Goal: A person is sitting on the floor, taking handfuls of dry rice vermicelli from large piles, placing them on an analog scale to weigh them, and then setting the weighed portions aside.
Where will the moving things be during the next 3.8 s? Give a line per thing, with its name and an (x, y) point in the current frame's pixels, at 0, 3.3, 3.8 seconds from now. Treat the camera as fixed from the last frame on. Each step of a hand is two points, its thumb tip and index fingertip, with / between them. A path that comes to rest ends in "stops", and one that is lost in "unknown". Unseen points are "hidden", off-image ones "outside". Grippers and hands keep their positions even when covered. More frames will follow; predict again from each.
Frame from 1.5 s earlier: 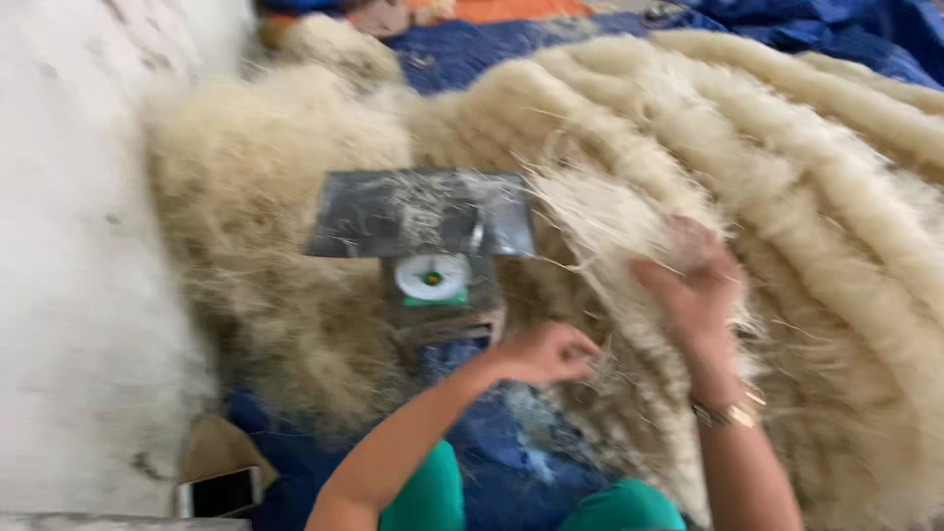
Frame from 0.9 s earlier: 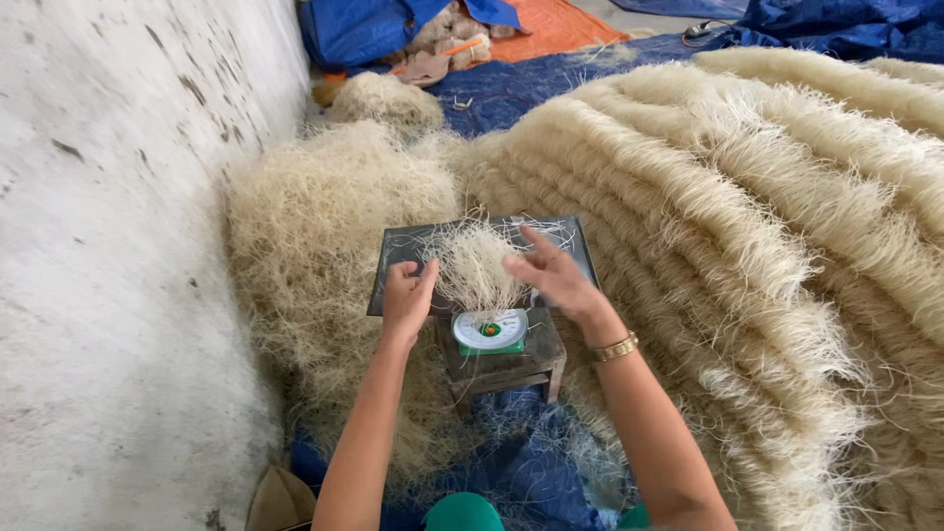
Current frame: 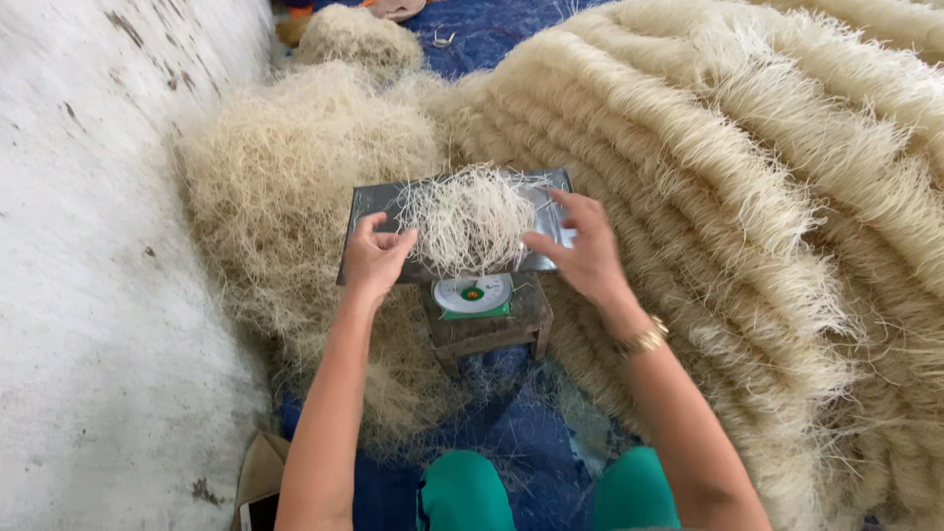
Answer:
tangled handful of vermicelli: hidden (314, 358) (290, 325)
left hand: (415, 239)/(384, 227) (337, 377)/(354, 360) (341, 400)/(342, 352)
right hand: (524, 244)/(550, 201) (351, 360)/(346, 342) (329, 402)/(316, 316)

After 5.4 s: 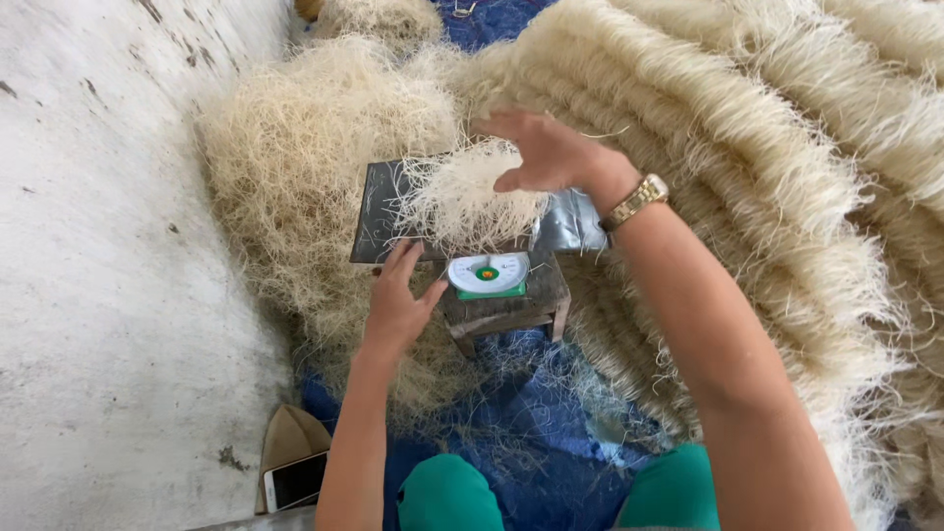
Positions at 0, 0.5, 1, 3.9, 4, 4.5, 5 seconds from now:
small tuft of loose vermicelli: hidden hidden hidden (248, 191) (279, 144) (471, 165) hidden
left hand: (447, 288)/(421, 251) (468, 401)/(467, 362) (515, 419)/(517, 383) (216, 221)/(221, 215) (246, 172)/(252, 165) (459, 172)/(463, 163) (451, 194)/(463, 166)
right hand: (495, 195)/(470, 138) (689, 318)/(681, 294) (735, 473)/(730, 462) (700, 440)/(700, 430) (697, 435)/(700, 424) (708, 447)/(705, 435) (712, 446)/(704, 437)

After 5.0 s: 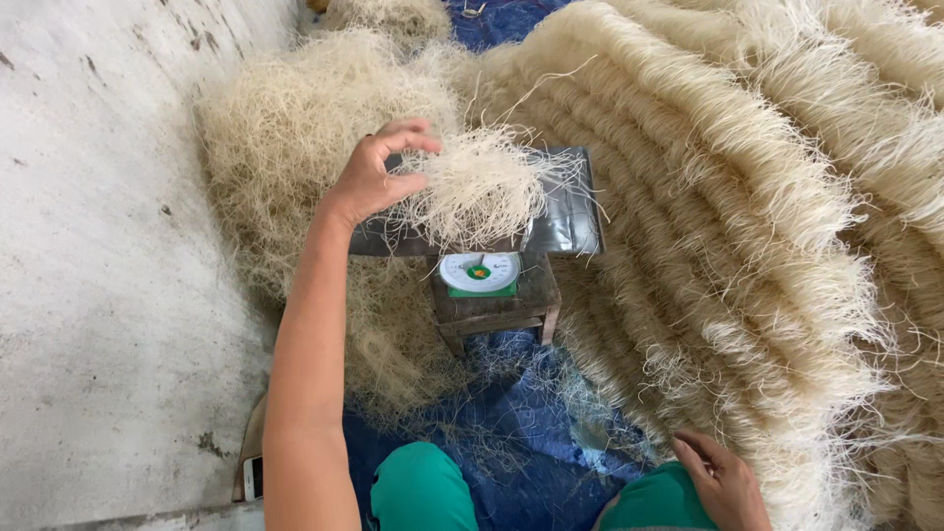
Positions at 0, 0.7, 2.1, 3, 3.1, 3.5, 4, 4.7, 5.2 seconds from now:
thick bundle of straight vermicelli: hidden hidden (834, 345) outside outside outside (724, 230) (554, 230) (513, 134)
left hand: (428, 189)/(440, 162) (314, 236)/(304, 223) (816, 353)/(828, 357) (788, 353)/(813, 335) (777, 324)/(800, 305) (829, 458)/(830, 405) (589, 367)/(590, 323) (507, 276)/(495, 298) (475, 130)/(520, 137)
right hand: (679, 453)/(673, 444) (707, 465)/(685, 458) (779, 348)/(891, 366) outside outside outside (663, 316)/(665, 287) (542, 373)/(503, 355) (518, 247)/(606, 136)

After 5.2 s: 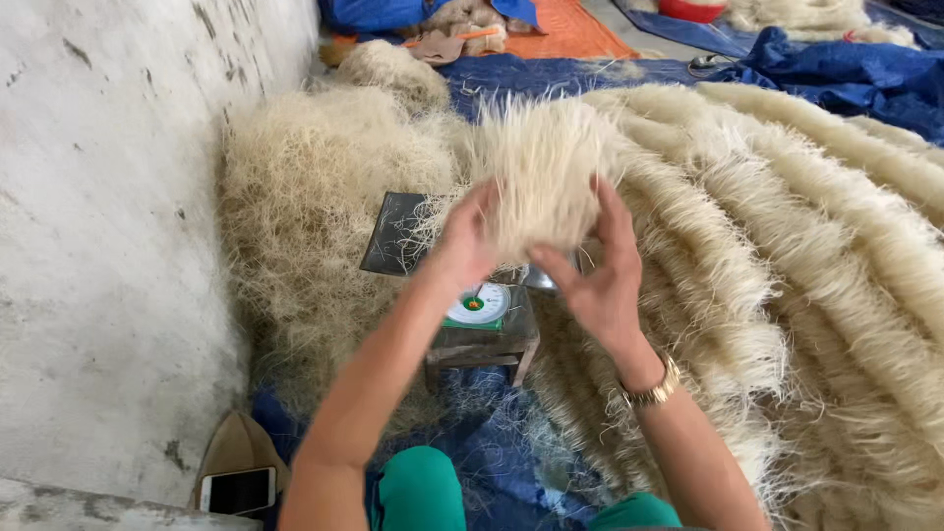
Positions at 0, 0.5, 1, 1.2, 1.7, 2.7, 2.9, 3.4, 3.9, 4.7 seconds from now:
thick bundle of straight vermicelli: (540, 174) (477, 190) (494, 150) (490, 188) (487, 180) (493, 197) (491, 198) stops
left hand: (504, 170)/(534, 182) (473, 164)/(449, 182) (463, 172)/(461, 154) (473, 191)/(449, 170) (490, 180)/(442, 154) (436, 191)/(429, 196) (429, 198)/(418, 187) (432, 183)/(418, 164) (431, 183)/(416, 163) (447, 238)/(439, 214)
right hand: (531, 260)/(606, 183) (489, 205)/(519, 173) (506, 197)/(535, 145) (497, 214)/(520, 179) (483, 219)/(502, 176) (557, 229)/(569, 224) (554, 225)/(568, 215) (558, 220)/(575, 215) (577, 223)/(595, 214) (513, 253)/(515, 227)

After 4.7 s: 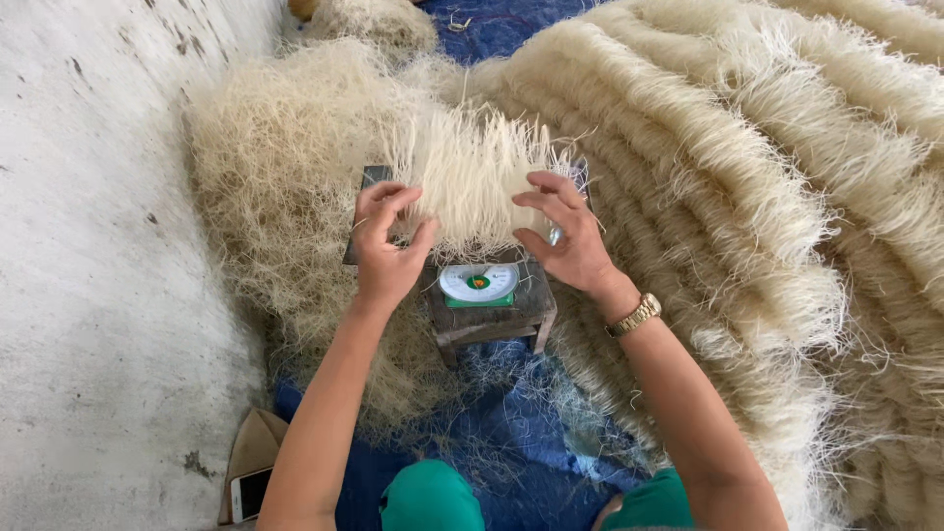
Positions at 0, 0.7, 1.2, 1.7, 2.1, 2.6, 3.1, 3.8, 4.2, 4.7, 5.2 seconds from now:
few stray vermicelli strands: hidden hidden hidden (456, 279) (428, 278) (385, 282) (410, 292) hidden hidden hidden hidden
left hand: (434, 227)/(421, 201) (454, 343)/(437, 271) (486, 300)/(463, 294) (454, 299)/(450, 295) (401, 299)/(409, 312) (376, 259)/(375, 249) (377, 291)/(384, 293) (355, 249)/(356, 233) unknown
right hand: (514, 235)/(512, 205) (512, 238)/(522, 173) (524, 234)/(532, 180) (570, 226)/(573, 192) (662, 262)/(680, 217) (800, 343)/(828, 314) (886, 417)/(895, 408) (874, 509)/(880, 500) (814, 487)/(834, 489) (757, 441)/(764, 436) (799, 463)/(793, 472)

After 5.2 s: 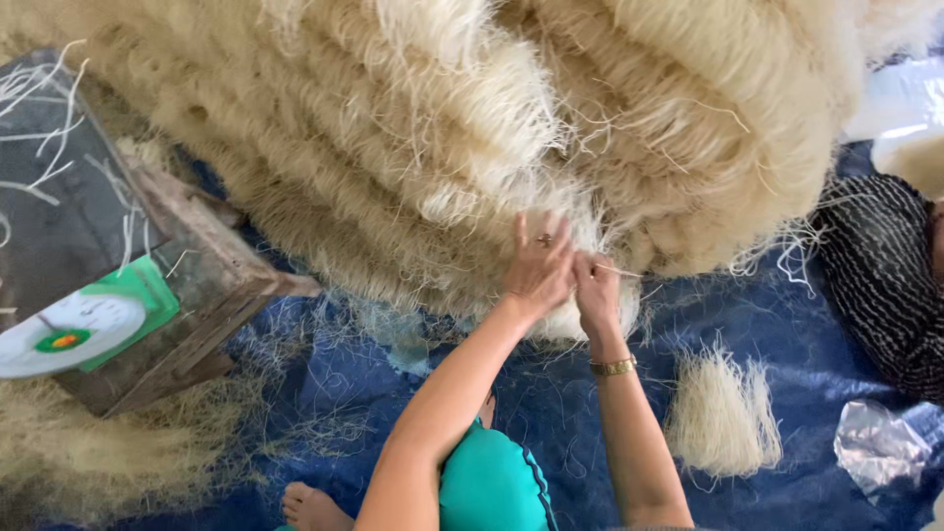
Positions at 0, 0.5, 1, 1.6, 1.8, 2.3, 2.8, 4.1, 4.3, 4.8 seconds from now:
thin bunch of straight vermicelli: (586, 236) (857, 214) outside hidden outside outside outside outside outside outside
left hand: (573, 259)/(577, 246) (541, 245)/(547, 210) (525, 299)/(543, 272) outside outside outside outside outside outside outside
right hand: (574, 261)/(572, 272) (869, 279)/(832, 255) (600, 57)/outside outside outside outside outside outside outside outside

